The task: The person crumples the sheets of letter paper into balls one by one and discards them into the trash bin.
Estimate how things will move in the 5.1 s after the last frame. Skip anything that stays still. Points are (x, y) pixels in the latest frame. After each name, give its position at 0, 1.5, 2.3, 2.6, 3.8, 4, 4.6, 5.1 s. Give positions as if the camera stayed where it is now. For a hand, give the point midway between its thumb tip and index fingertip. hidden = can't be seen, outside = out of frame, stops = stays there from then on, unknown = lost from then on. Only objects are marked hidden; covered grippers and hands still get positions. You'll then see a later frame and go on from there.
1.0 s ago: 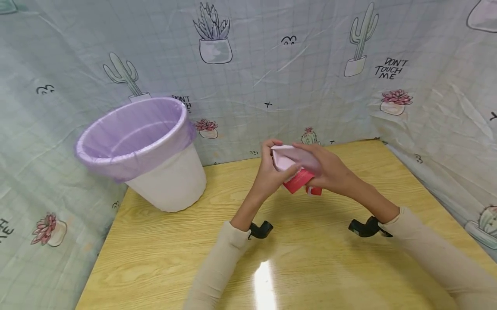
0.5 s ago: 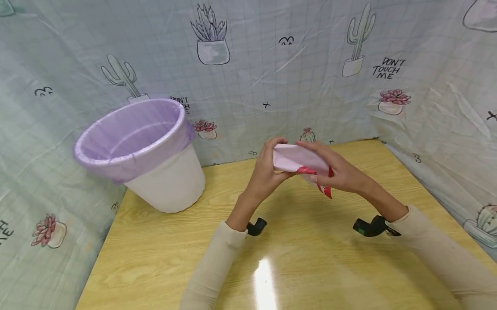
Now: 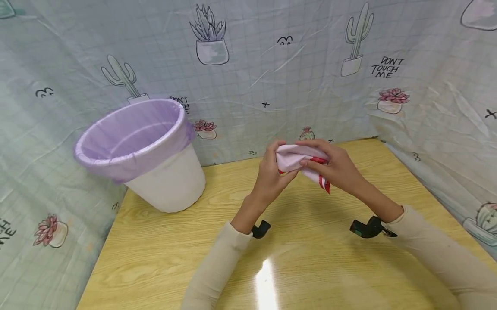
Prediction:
pink and red letter paper: (301, 161) (303, 159) (304, 155) (309, 154) (305, 157) (303, 155) stops
left hand: (291, 155) (286, 156) (289, 154) (290, 163) (292, 158) (287, 154) (282, 148) (292, 148)

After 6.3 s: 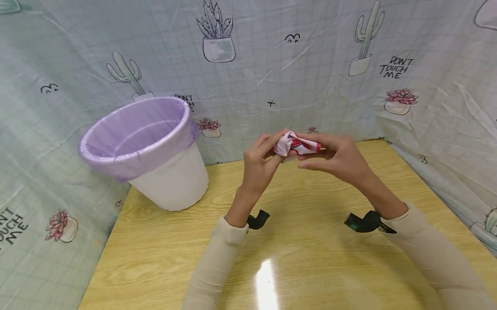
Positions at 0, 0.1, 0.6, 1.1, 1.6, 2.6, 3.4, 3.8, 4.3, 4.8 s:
pink and red letter paper: (296, 146) (296, 149) (300, 149) (291, 148) (277, 141) (290, 147) (286, 139) (282, 144) (283, 146) (289, 145)
left hand: (288, 142) (288, 141) (294, 152) (286, 151) (278, 136) (282, 144) (281, 139) (281, 139) (284, 143) (288, 147)
right hand: (299, 150) (300, 152) (306, 145) (296, 147) (281, 144) (291, 145) (290, 141) (282, 147) (281, 149) (291, 148)

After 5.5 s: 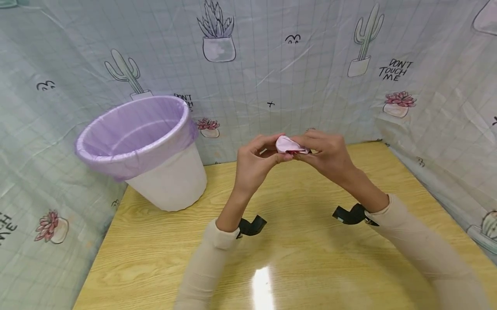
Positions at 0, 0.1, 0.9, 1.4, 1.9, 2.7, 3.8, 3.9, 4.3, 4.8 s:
pink and red letter paper: (290, 146) (290, 142) (288, 169) (292, 170) (301, 145) (286, 147) (280, 158) (280, 157) (285, 158) (296, 156)
left hand: (286, 146) (286, 142) (287, 165) (292, 167) unknown
right hand: (289, 149) (290, 146) (288, 170) (280, 173) (291, 148) (286, 142) (278, 160) (277, 158) (276, 157) (287, 158)

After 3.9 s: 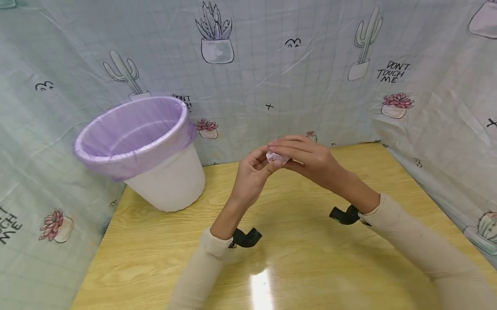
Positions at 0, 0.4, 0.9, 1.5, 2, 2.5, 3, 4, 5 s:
pink and red letter paper: (277, 158) (282, 159) (293, 157) (292, 162) (293, 150) (285, 154) (289, 154) (278, 146) (274, 144)
left hand: (279, 153) (284, 152) (291, 158) (287, 158) (289, 147) (286, 154) (286, 155) (281, 145) (275, 141)
right hand: (274, 159) (273, 158) (284, 160) (286, 163) (286, 149) (285, 161) (286, 161) (281, 151) (269, 143)

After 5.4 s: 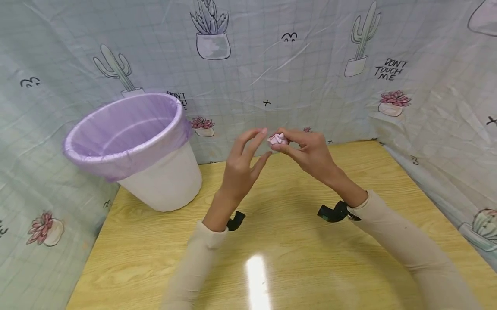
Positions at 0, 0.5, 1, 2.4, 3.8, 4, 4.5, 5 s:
pink and red letter paper: (277, 140) (290, 146) (293, 147) (275, 143) (229, 140) (222, 135) (200, 124) (167, 110)
left hand: (264, 143) (150, 145) (55, 156) (77, 153) stops
right hand: (274, 143) (286, 147) (288, 149) (272, 146) (226, 141) (218, 136) (194, 124) (160, 113)

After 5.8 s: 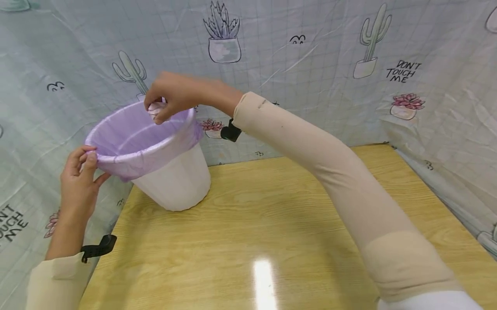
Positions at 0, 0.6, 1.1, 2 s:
right hand: (153, 119) (152, 115) (149, 107) (149, 103)

